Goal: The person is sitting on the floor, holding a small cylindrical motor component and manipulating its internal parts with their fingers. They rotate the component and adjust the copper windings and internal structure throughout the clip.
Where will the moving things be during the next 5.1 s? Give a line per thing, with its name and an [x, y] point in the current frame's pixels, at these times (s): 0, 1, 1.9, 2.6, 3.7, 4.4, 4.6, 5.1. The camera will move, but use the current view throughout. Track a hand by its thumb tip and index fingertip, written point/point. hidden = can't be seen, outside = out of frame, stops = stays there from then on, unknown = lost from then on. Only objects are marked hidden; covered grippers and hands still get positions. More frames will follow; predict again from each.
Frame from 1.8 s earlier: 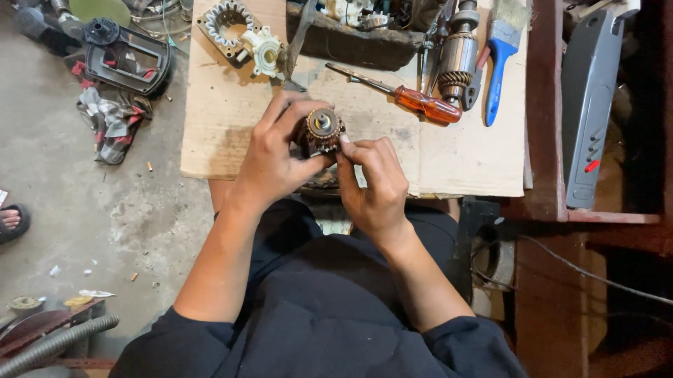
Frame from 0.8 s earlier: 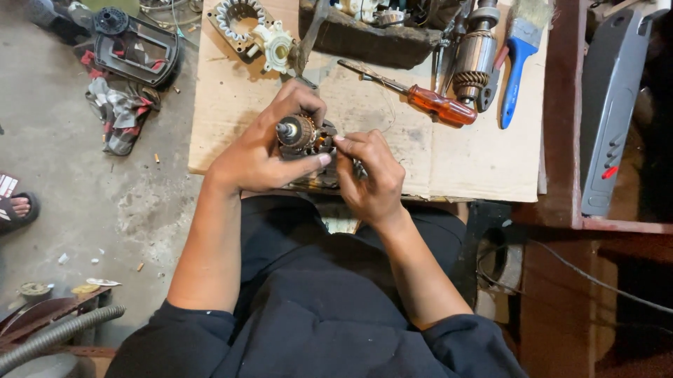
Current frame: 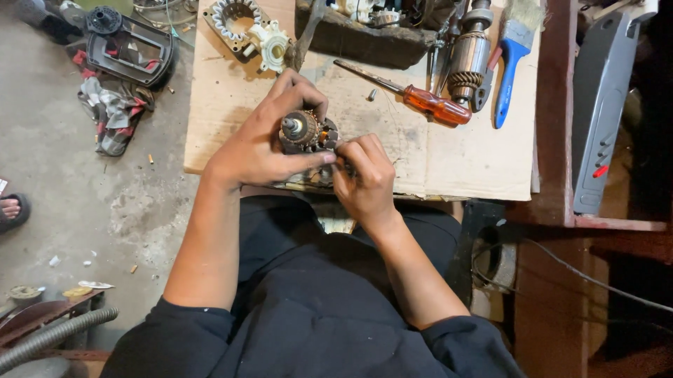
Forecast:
small motor armature with copper windings: [305, 132] [317, 114] [313, 124] [325, 129] [334, 136] [320, 132] [318, 130] [307, 129]
left hand: [328, 159]/[325, 117] [346, 134]/[332, 94] [326, 157]/[328, 104] [331, 159]/[338, 107] [341, 159]/[338, 115] [327, 157]/[330, 106] [336, 157]/[330, 108] [332, 154]/[325, 111]
right hand: [339, 151]/[337, 157] [342, 143]/[344, 150] [350, 157]/[340, 152] [367, 152]/[353, 149] [367, 140]/[360, 136] [348, 140]/[347, 132] [348, 143]/[345, 138] [346, 143]/[338, 139]

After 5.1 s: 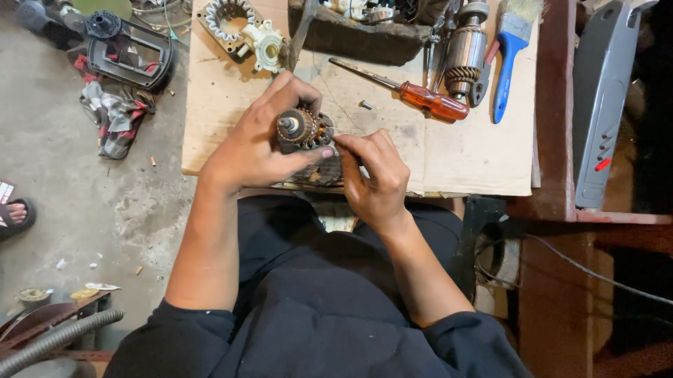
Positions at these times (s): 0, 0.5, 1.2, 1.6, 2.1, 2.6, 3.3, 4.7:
small motor armature with copper windings: [302, 129] [300, 131] [297, 129] [296, 132] [302, 130] [318, 127] [325, 107] [331, 124]
left hand: [328, 154]/[320, 111] [332, 154]/[312, 112] [329, 145]/[312, 123] [331, 150]/[318, 123] [332, 150]/[312, 113] [342, 154]/[322, 105] [325, 135]/[326, 83] [336, 148]/[320, 109]
right hand: [341, 143]/[333, 138] [339, 142]/[336, 136] [341, 140]/[338, 129] [349, 127]/[337, 121] [342, 133]/[334, 127] [359, 160]/[344, 146] [341, 141]/[339, 146] [352, 147]/[349, 143]

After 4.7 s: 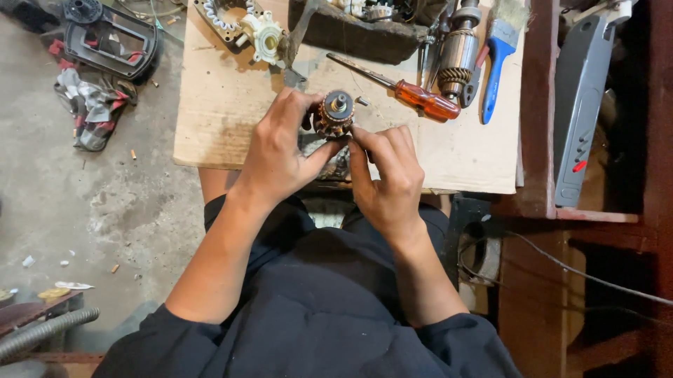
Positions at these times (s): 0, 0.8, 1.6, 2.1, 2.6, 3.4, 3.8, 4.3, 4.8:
small motor armature with copper windings: [333, 116] [325, 139] [307, 136] [304, 132] [301, 125] [303, 128] [300, 126] [303, 113] [306, 106]
left hand: [335, 141]/[321, 101] [329, 157]/[334, 116] [329, 157]/[330, 119] [332, 150]/[320, 117] [329, 148]/[322, 118] [331, 144]/[315, 111] [327, 147]/[311, 108] [334, 137]/[320, 97] [327, 119]/[309, 101]
right hand: [354, 139]/[351, 134] [350, 145]/[348, 136] [347, 147]/[341, 139] [340, 140]/[334, 131] [340, 134]/[334, 124] [346, 136]/[336, 129] [345, 136]/[338, 129] [345, 136]/[333, 130] [337, 137]/[335, 147]

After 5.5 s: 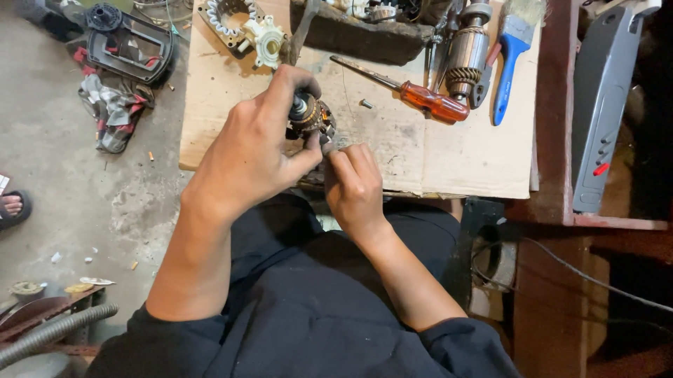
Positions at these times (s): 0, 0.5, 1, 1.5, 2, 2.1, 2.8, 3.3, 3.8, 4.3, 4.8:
small motor armature with copper windings: [310, 116] [308, 116] [301, 115] [328, 111] [329, 107] [319, 102] [319, 119] [317, 121] [315, 137] [305, 143] [307, 140]
left hand: [315, 137]/[311, 95] [308, 135]/[308, 95] [307, 147]/[297, 59] [324, 141]/[330, 78] [335, 133]/[331, 73] [329, 129]/[320, 72] [329, 149]/[322, 100] [326, 149]/[321, 105] [335, 165]/[327, 119] [330, 169]/[325, 126] [333, 163]/[327, 119]
right hand: [330, 155]/[330, 157] [329, 156]/[329, 158] [330, 152]/[324, 150] [345, 147]/[340, 142] [356, 149]/[344, 138] [355, 152]/[351, 131] [349, 137]/[348, 124] [354, 142]/[344, 126] [350, 146]/[343, 133] [350, 141]/[334, 129] [345, 136]/[332, 122]

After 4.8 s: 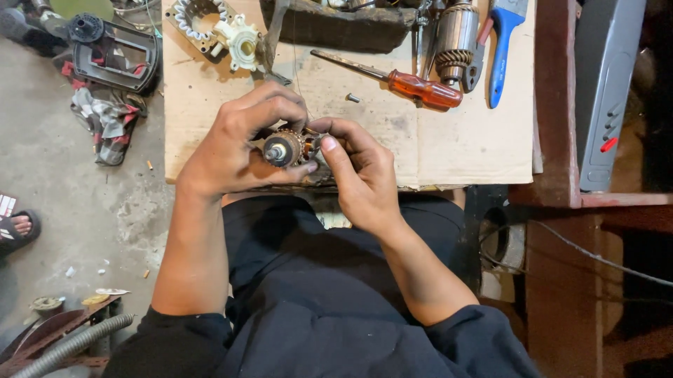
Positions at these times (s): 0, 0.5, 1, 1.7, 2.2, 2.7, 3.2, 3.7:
left hand: [318, 169]/[305, 125] [308, 173]/[294, 119] [313, 171]/[303, 133] stops
right hand: [327, 140]/[313, 126] [327, 142]/[314, 135] [331, 169]/[317, 153] [339, 151]/[318, 145] [333, 157]/[315, 150] [334, 157]/[316, 150] [333, 163]/[320, 153] [334, 163]/[324, 155]

